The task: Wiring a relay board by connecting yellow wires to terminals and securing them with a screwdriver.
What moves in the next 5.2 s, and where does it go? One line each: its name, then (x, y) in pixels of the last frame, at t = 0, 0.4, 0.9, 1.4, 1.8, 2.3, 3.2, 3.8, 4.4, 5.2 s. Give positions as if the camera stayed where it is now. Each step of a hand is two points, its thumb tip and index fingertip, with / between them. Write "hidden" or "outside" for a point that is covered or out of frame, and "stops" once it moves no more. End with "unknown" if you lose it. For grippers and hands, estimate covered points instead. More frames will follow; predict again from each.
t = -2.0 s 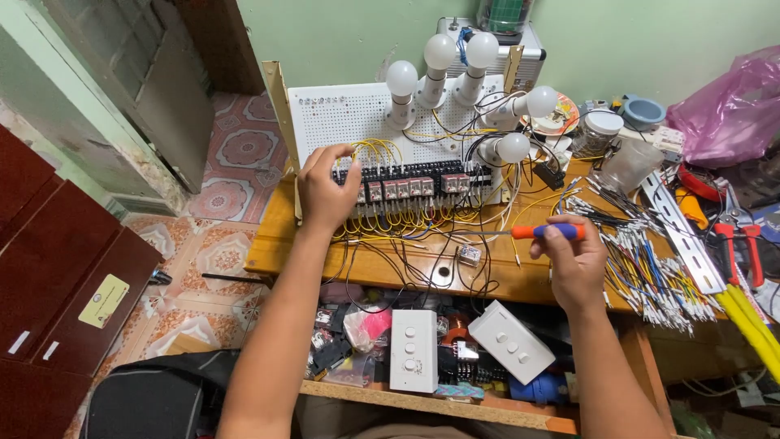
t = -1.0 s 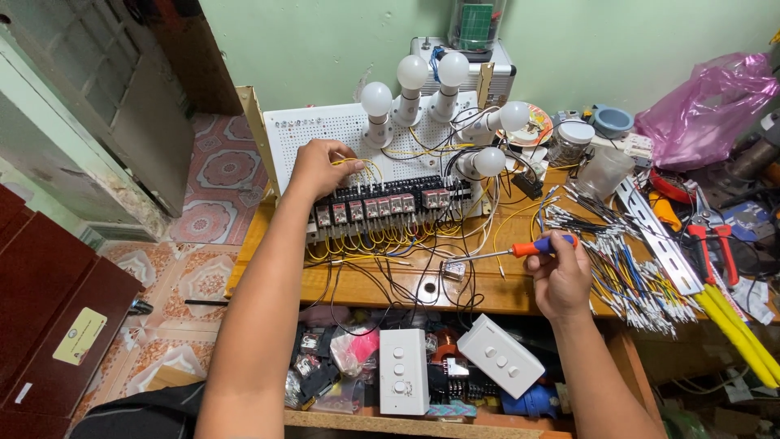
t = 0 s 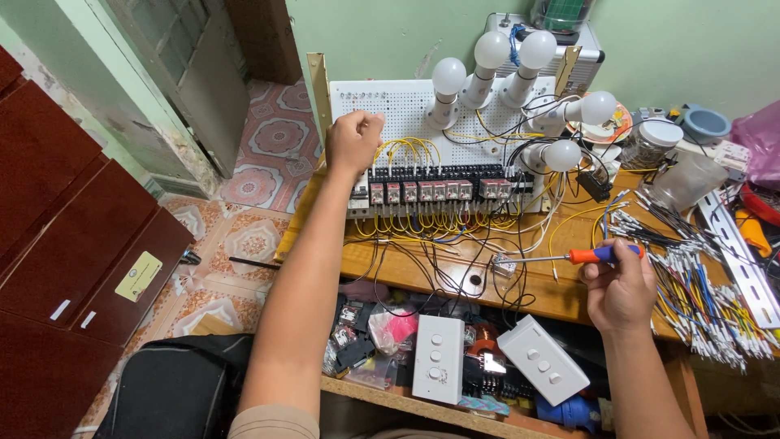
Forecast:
short yellow jumper wire: (390, 143) (402, 141) (401, 141) (408, 140) (410, 140) (407, 141) (410, 145) (415, 146) stops
left hand: (378, 113)/(382, 134) (396, 133)/(394, 138) (398, 124)/(396, 138) (412, 140)/(407, 138) (414, 131)/(409, 141) (411, 99)/(414, 131) (423, 107)/(420, 146) (436, 148)/(433, 147) (445, 127)/(437, 139) (446, 116)/(440, 136)

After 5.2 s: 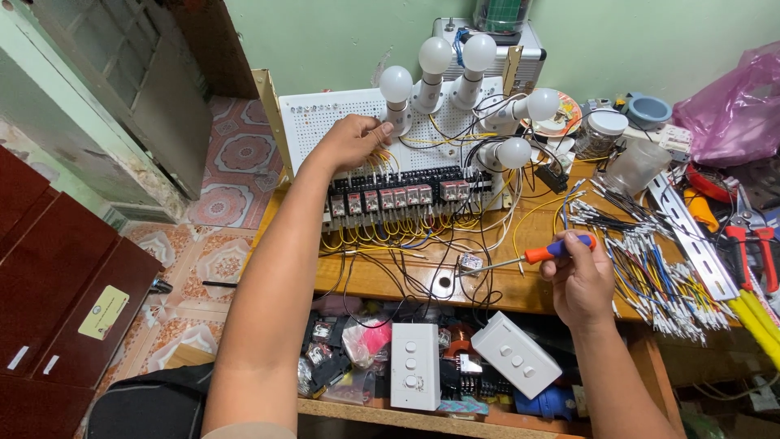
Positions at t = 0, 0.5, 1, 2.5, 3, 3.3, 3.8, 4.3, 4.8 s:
orange and blue screwdriver: (535, 255) (534, 255) (533, 256) (386, 199) (338, 203) (335, 204) (324, 210) (321, 212) (317, 214)
short yellow jumper wire: (375, 154) (368, 152) (348, 155) stops
left hand: (398, 124)/(395, 144) (381, 111)/(387, 132) (346, 131)/(353, 133) (330, 171)/(328, 171) stops
right hand: (570, 235)/(563, 236) (568, 236)/(560, 237) (568, 236)/(560, 237) (398, 213)/(403, 201) (344, 218)/(340, 205) (342, 217)/(338, 206) (332, 227)/(319, 219) (305, 232)/(295, 228) (306, 238)/(293, 232)

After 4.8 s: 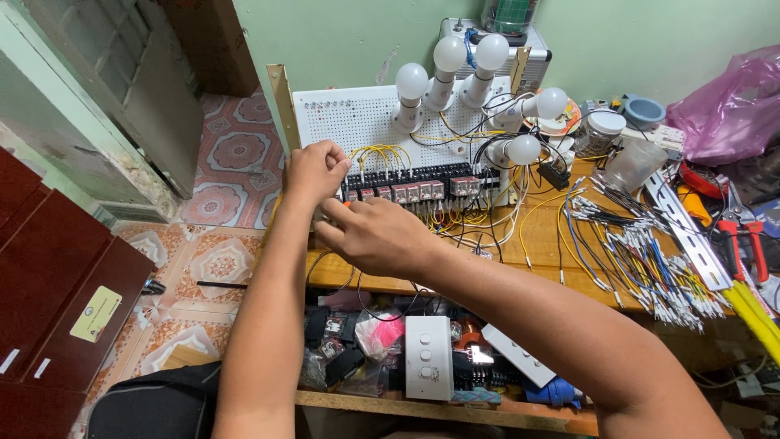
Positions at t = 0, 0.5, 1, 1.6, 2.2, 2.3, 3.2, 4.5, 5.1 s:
orange and blue screwdriver: (346, 206) (323, 218) hidden hidden hidden hidden hidden (403, 174) (383, 191)
right hand: (335, 229)/(322, 223) (328, 225)/(313, 216) (327, 231)/(323, 225) (340, 224)/(328, 213) (336, 228)/(322, 210) (336, 228)/(326, 210) (337, 230)/(333, 210) (407, 167)/(421, 157) (381, 196)/(394, 184)

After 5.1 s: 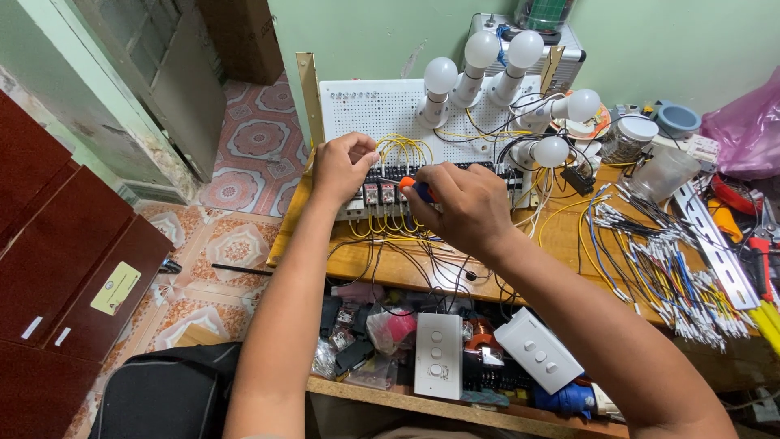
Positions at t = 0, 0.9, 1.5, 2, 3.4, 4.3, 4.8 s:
orange and blue screwdriver: (407, 184) (394, 191) (386, 201) (379, 210) (407, 181) (404, 188) (400, 188)
right hand: (405, 190)/(419, 178) (392, 200)/(401, 193) (370, 221)/(359, 207) (379, 216)/(363, 209) (416, 199)/(408, 200) (409, 204)/(403, 206) (406, 206)/(400, 208)

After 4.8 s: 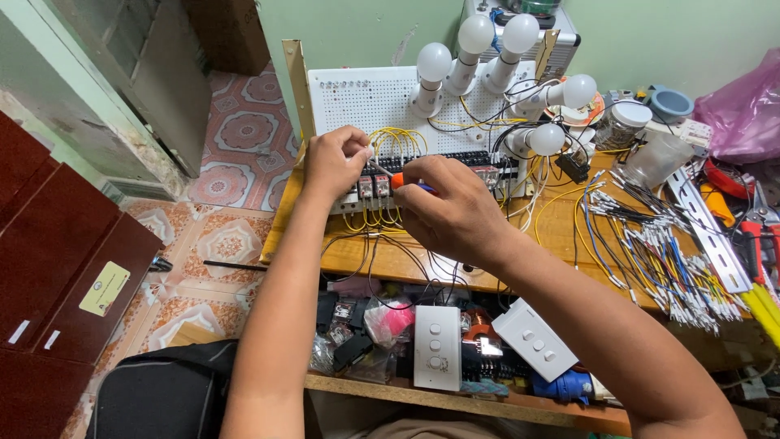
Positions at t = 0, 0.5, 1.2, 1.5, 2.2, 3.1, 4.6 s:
orange and blue screwdriver: (397, 180) (398, 182) (378, 209) hidden hidden hidden hidden
right hand: (404, 199)/(398, 201) (405, 199)/(402, 201) (382, 217)/(363, 207) (373, 205)/(364, 181) (376, 208)/(372, 180) (372, 209)/(366, 185) (402, 192)/(409, 190)

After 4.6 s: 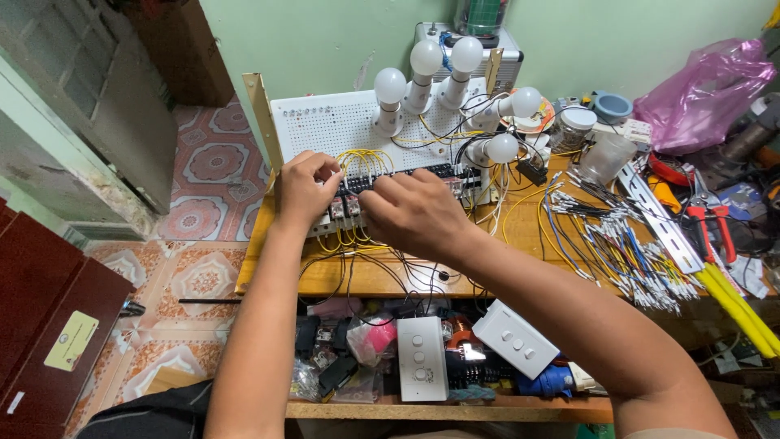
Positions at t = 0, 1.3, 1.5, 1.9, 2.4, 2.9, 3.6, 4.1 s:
orange and blue screwdriver: hidden hidden hidden hidden hidden (351, 210) (348, 212) (378, 187)
right hand: (366, 210)/(373, 207) (352, 230)/(343, 218) (355, 230)/(343, 218) (354, 232)/(339, 212) (351, 230)/(347, 215) (353, 233)/(343, 212) (351, 230)/(345, 215) (381, 189)/(390, 179)

